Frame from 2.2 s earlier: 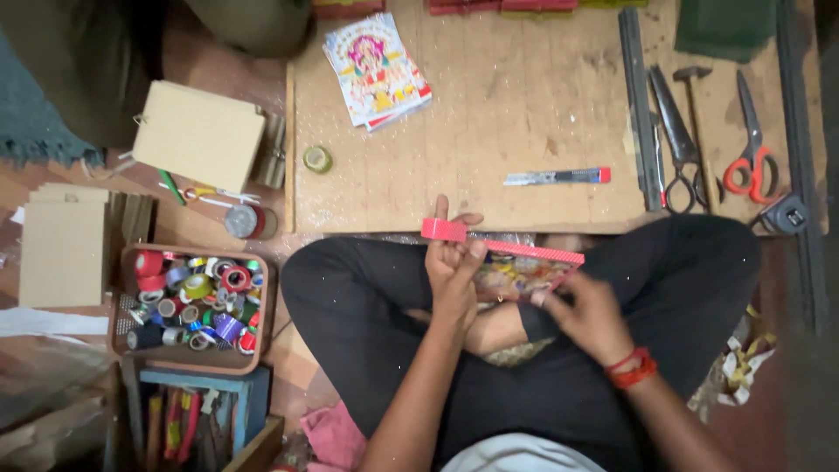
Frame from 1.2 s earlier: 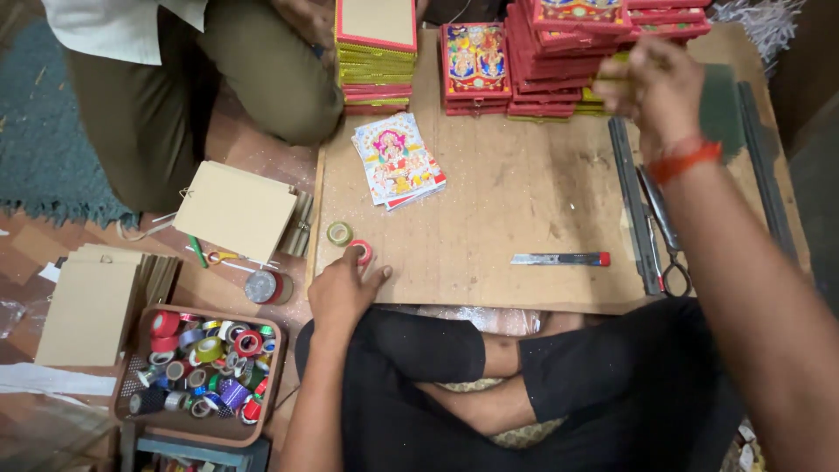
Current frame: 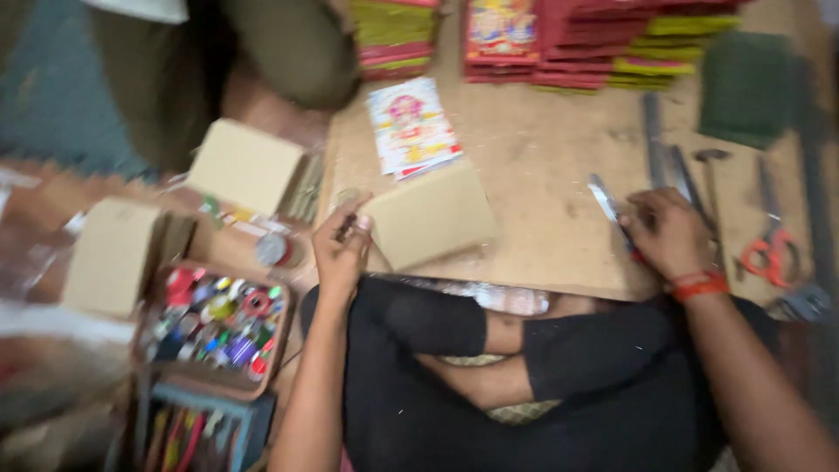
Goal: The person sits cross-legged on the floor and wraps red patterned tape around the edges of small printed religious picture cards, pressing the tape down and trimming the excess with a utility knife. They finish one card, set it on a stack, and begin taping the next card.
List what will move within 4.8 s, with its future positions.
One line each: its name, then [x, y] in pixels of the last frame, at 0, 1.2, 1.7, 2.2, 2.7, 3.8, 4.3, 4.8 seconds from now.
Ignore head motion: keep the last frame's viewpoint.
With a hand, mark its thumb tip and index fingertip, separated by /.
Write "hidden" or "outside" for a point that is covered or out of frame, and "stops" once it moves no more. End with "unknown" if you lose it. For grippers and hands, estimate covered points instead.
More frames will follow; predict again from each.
tan cardboard backing: [429, 216] [492, 237] stops
clear glass sheet: [745, 87] [739, 94] [477, 262] [486, 248] [489, 238] [491, 234] stops
white and pink goddess picture card: [412, 123] [412, 123] [412, 123] [412, 123] [412, 123] [412, 123] [411, 117] [414, 89]
left hand: [366, 211]/[363, 188] [435, 269]/[429, 242] [456, 289]/[430, 241] [452, 284]/[449, 261] [448, 271]/[447, 253] [445, 268]/[440, 250] [412, 151]/[378, 114] [383, 144]/[382, 125]
right hand: [611, 208]/[623, 189] [754, 159]/[779, 129] [525, 235]/[530, 209] [523, 284]/[522, 259] [526, 269]/[525, 249] [538, 273]/[535, 257] [526, 260]/[546, 222] [557, 249]/[562, 222]

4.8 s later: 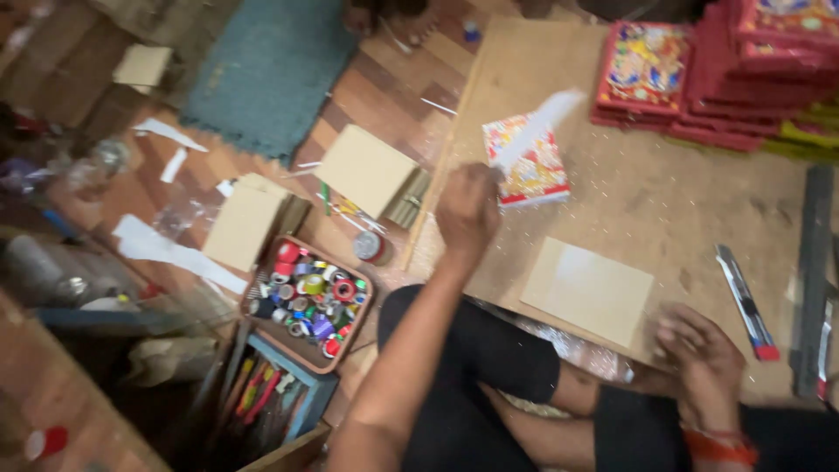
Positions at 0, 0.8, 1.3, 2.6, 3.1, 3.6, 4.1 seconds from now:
white and pink goddess picture card: [535, 131] [573, 283] [581, 291] [588, 298] [586, 298] [587, 282] [588, 281]
left hand: [493, 180]/[496, 163] [543, 261]/[541, 233] [527, 305]/[533, 272] [528, 320]/[540, 295] [524, 314]/[532, 295] [538, 302]/[537, 274] [546, 298]/[541, 272]

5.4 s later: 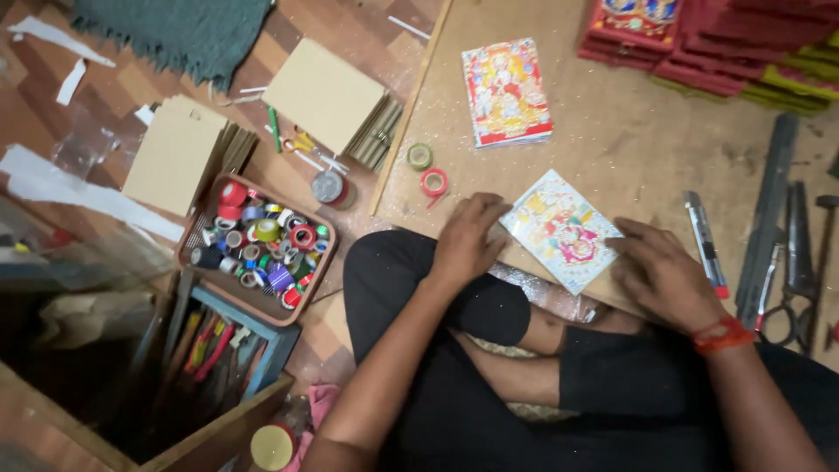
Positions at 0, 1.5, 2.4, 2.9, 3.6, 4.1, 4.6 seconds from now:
red patterned tape roll: [434, 182] [592, 329] [586, 317] [590, 325] hidden hidden hidden
left hand: [500, 234]/[502, 203] [497, 220]/[493, 221] [498, 221]/[493, 222] [499, 220]/[493, 222] [501, 221]/[491, 213] [576, 289]/[565, 230] [493, 221]/[501, 183]
right hand: [620, 274]/[612, 241] [592, 339]/[590, 309] [597, 338]/[585, 299] [597, 339]/[586, 298] [581, 289]/[573, 266] [593, 301]/[573, 265] [593, 302]/[578, 270]

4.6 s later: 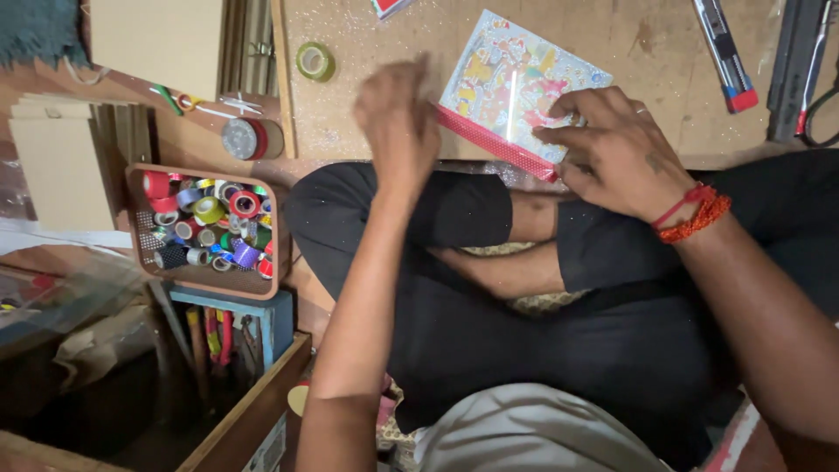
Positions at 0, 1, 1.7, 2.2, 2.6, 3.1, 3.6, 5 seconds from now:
red patterned tape roll: hidden hidden hidden hidden [583, 182] [583, 182] [621, 163] [522, 182]
white and pink goddess picture card: [522, 92] [533, 129] [530, 123] [526, 118] [536, 124] [534, 126] [537, 169] [621, 219]
left hand: [429, 108]/[419, 55] [465, 171]/[471, 132] [465, 178]/[473, 135] [444, 167]/[471, 133] [433, 178]/[461, 146] [501, 106]/[501, 73] [489, 134]/[486, 116] [601, 224]/[542, 132]
right hand: [569, 170]/[542, 137] [567, 180]/[557, 157] [570, 182]/[557, 156] [510, 174]/[489, 123] [453, 177]/[447, 121] [535, 154]/[522, 149] [540, 198]/[546, 182] [646, 251]/[673, 206]

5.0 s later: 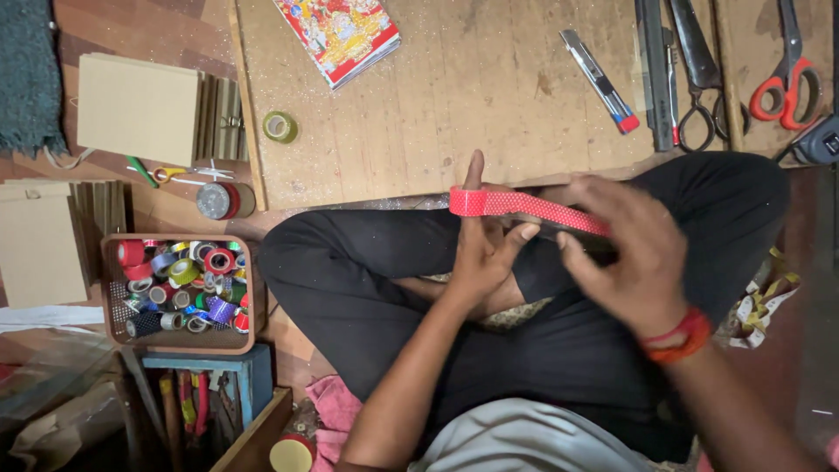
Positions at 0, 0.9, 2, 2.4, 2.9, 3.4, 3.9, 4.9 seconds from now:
red patterned tape roll: [467, 202] [459, 197] [441, 208] [444, 211] [433, 213] [415, 199] [394, 152] [401, 211]
white and pink goddess picture card: [551, 220] [574, 232] [551, 260] [553, 261] [558, 259] [566, 268] [565, 255] [516, 288]
left hand: [535, 226]/[473, 157] [528, 225]/[462, 162] [505, 245]/[455, 177] [508, 248]/[458, 177] [500, 250]/[442, 182] [510, 248]/[433, 147] [469, 171]/[394, 93] [484, 227]/[386, 158]
right hand: [566, 235]/[574, 193] [629, 244]/[622, 223] [642, 289]/[661, 281] [634, 291]/[704, 293] [644, 294]/[793, 249] [626, 316]/[626, 246] [550, 252]/[567, 221] [517, 294]/[524, 268]

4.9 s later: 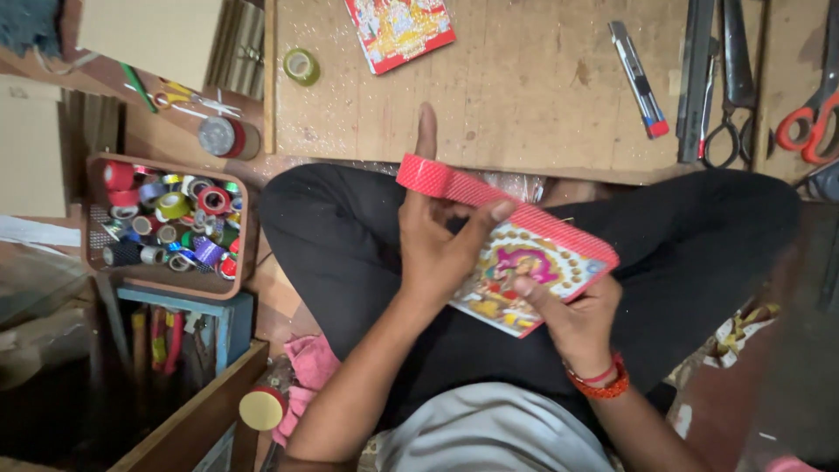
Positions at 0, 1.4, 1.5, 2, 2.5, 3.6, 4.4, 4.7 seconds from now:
red patterned tape roll: [422, 174] [409, 215] [404, 215] [382, 93] [405, 66] [397, 78] [407, 130] [413, 130]
utility knife with red end: [637, 79] [637, 79] [637, 79] [637, 79] [637, 79] [637, 79] [634, 98] [689, 186]
white and pink goddess picture card: [527, 271] [492, 300] [488, 297] [521, 146] [524, 112] [519, 116] [537, 114] [543, 113]
left hand: [509, 203]/[419, 114] [477, 233]/[403, 171] [473, 230]/[398, 168] [493, 124]/[363, 38] [493, 83]/[388, 16] [479, 86]/[379, 28] [492, 117]/[395, 78] [498, 118]/[403, 81]
right hand: [523, 279]/[534, 254] [491, 254]/[482, 202] [500, 267]/[492, 209] [541, 164]/[545, 145] [542, 124]/[557, 85] [588, 137]/[577, 111] [643, 98]/[666, 52] [667, 183]/[672, 141]

